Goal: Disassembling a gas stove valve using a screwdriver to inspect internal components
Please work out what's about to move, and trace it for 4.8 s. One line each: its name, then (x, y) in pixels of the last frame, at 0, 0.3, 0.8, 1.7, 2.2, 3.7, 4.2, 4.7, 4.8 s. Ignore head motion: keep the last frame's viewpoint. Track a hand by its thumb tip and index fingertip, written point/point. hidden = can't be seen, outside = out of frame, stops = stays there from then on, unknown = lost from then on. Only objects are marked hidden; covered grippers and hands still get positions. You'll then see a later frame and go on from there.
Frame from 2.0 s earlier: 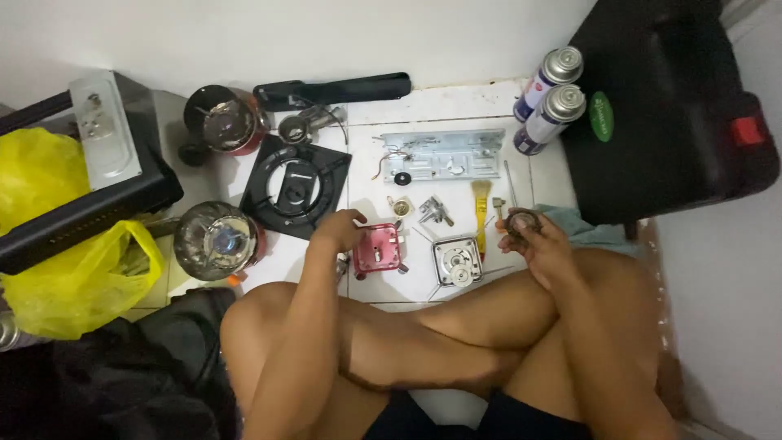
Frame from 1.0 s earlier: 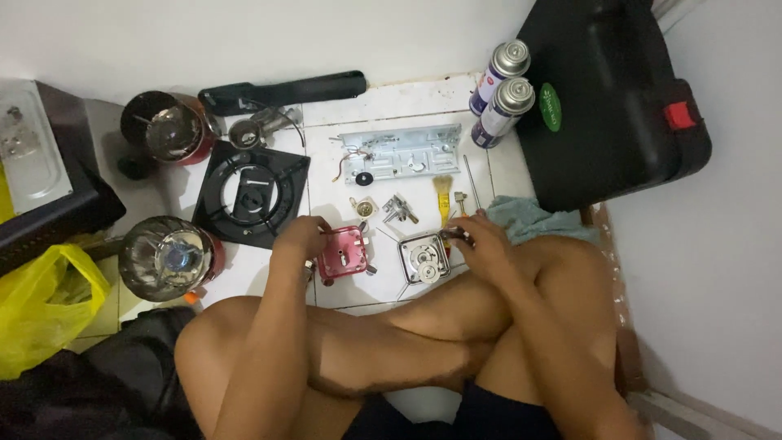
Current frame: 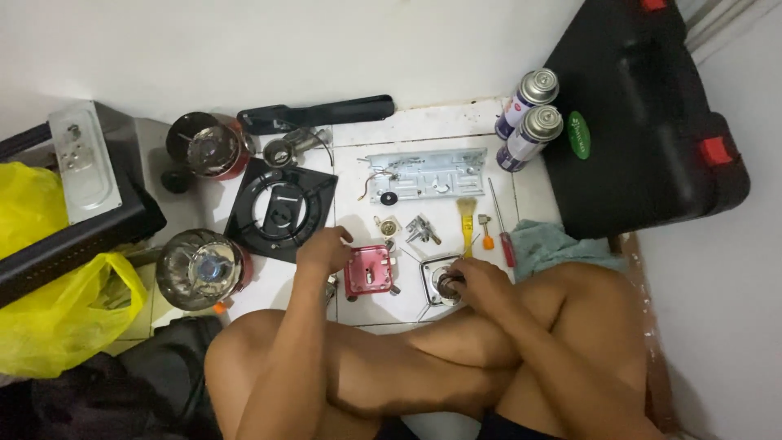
red square stove base: (368, 270) (368, 270) (368, 270) (364, 269) (373, 223) (422, 179) (428, 180) (427, 185) (428, 187)
gas valve with orange knob: (486, 232) (486, 232) (486, 232) (486, 232) (522, 212) (460, 223) stops
left hand: (347, 249)/(347, 242) (359, 237)/(364, 233) (362, 237)/(359, 226) (344, 251)/(347, 246) (353, 208)/(353, 200) (400, 192)/(384, 161) (412, 196)/(395, 159) (407, 197)/(392, 165) (405, 196)/(393, 166)
right hand: (456, 286)/(451, 273) (465, 275)/(462, 269) (560, 219)/(550, 227) (485, 248)/(495, 253) (526, 227)/(529, 224) (487, 225)/(482, 214) (483, 221)/(485, 205) (463, 236)/(480, 219) (460, 231)/(477, 213)

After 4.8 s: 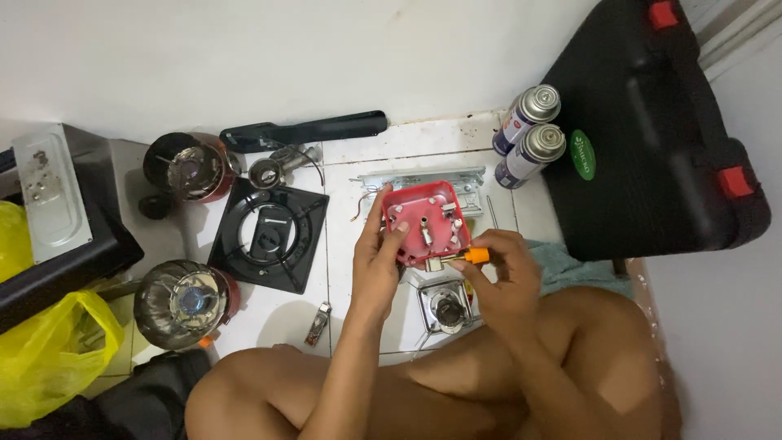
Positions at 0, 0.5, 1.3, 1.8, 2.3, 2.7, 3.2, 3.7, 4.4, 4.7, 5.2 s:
red square stove base: (424, 224) (428, 228) (420, 224) (426, 221) (430, 222) (430, 228) (441, 234) (461, 224) (470, 223) (459, 226) (451, 224)
gas valve with orange knob: (458, 259) (463, 263) (446, 253) (449, 254) (452, 257) (452, 260) (459, 266) (476, 261) (462, 266) (447, 269) (427, 268)
left hand: (397, 224)/(384, 189) (404, 229)/(393, 190) (406, 248)/(389, 214) (412, 236)/(395, 205) (414, 234)/(402, 211) (416, 233)/(405, 219) (424, 235)/(411, 220) (420, 232)/(417, 209) (439, 256)/(453, 265) (423, 255)/(438, 255) (409, 250)/(419, 244)
right hand: (458, 260)/(476, 242) (453, 267)/(472, 248) (444, 255)/(457, 241) (441, 255)/(462, 241) (439, 255)/(475, 219) (437, 258)/(472, 209) (445, 266)/(471, 203) (456, 258)/(493, 202) (444, 260)/(504, 209) (432, 267)/(491, 217) (427, 269)/(481, 223)

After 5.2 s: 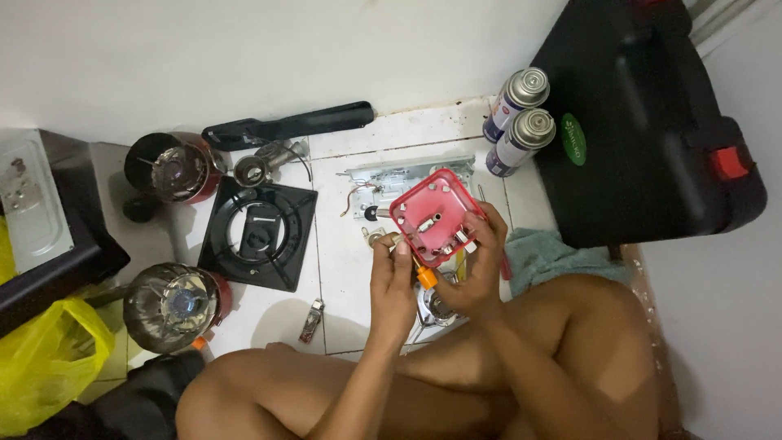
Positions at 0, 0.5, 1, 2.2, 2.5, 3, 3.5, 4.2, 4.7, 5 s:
red square stove base: (437, 218) (440, 229) (423, 233) (416, 223) (420, 217) (424, 220) (422, 224) stops
gas valve with orange knob: (415, 263) (392, 254) (373, 258) (382, 254) (384, 249) (388, 249) (391, 253) (390, 250) stops
left hand: (396, 246)/(407, 238) (391, 252)/(396, 240) (370, 261)/(373, 245) (367, 228)/(378, 235) (374, 226)/(383, 232) (379, 224)/(390, 235) (379, 235)/(389, 242) (376, 232)/(386, 237) stops
right hand: (415, 264)/(467, 215) (482, 279)/(480, 252) (442, 274)/(466, 209) (435, 270)/(436, 246) (439, 264)/(440, 243) (434, 262)/(436, 249) (434, 264)/(434, 252) (434, 264)/(433, 252) (430, 259)/(430, 251) (427, 259)/(427, 250)

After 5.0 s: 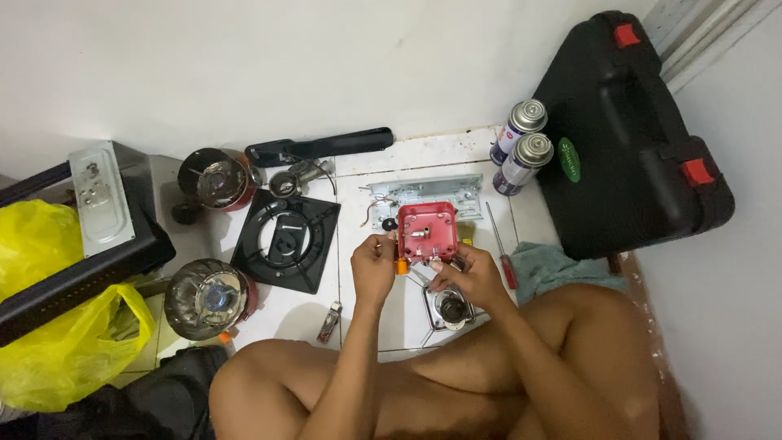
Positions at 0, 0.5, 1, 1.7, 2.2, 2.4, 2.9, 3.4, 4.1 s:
gas valve with orange knob: (400, 254) (401, 254) (399, 253) (400, 255) (401, 254) (402, 255) (401, 239) (396, 236) (393, 238)
left hand: (390, 236)/(398, 245) (391, 235)/(399, 244) (389, 233)/(397, 243) (393, 235)/(402, 243) (395, 237)/(401, 238) (397, 239)/(401, 239) (404, 239)/(400, 232) (404, 240)/(393, 225) (397, 246)/(390, 226)
right hand: (436, 265)/(436, 259) (438, 258)/(438, 257) (434, 264)/(435, 259) (453, 252)/(438, 249) (454, 255)/(441, 256) (455, 253)/(445, 259) (452, 251)/(443, 257) (441, 260)/(435, 264) (432, 270)/(435, 272)

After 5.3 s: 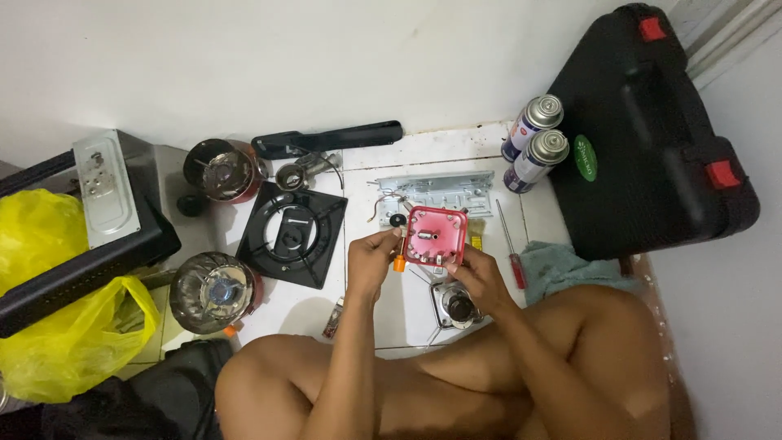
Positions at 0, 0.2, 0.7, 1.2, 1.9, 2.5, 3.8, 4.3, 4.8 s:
red square stove base: (435, 236) (434, 235) (437, 234) (432, 236) (446, 250) stops
gas valve with orange knob: (401, 251) (400, 250) (402, 236) (399, 237) (417, 249) (429, 248) (423, 265) (424, 253) (422, 251)
left hand: (399, 233)/(402, 234) (400, 235)/(403, 232) (414, 241)/(408, 231) (403, 242)/(399, 229) (423, 251)/(420, 237) (431, 257)/(429, 239) (423, 249)/(424, 251) stops
right hand: (449, 269)/(449, 277) (448, 268)/(448, 275) (445, 268)/(445, 275) (436, 269)/(441, 270) (447, 258)/(452, 246) (445, 261)/(449, 251) (442, 259)/(446, 255) stops

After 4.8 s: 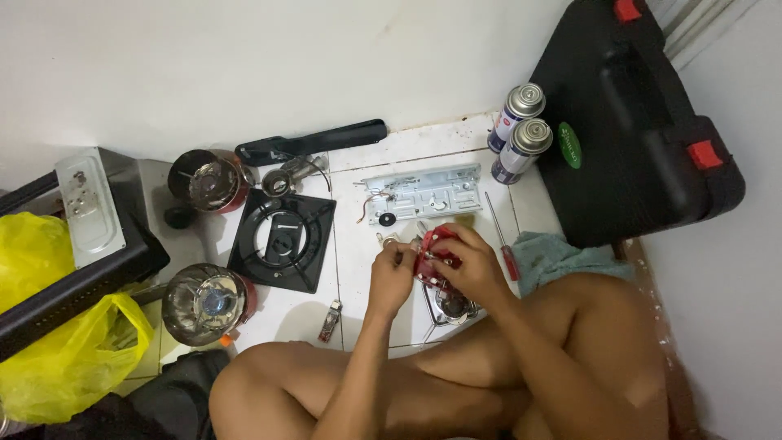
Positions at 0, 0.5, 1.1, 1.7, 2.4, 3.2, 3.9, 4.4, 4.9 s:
left hand: (412, 249)/(417, 254) (414, 256)/(415, 248) (420, 265)/(413, 250) (423, 266)/(422, 265) (421, 267)/(420, 251) (414, 251)/(423, 255) (410, 248)/(415, 245) (409, 253)/(412, 249) (419, 265)/(410, 251)

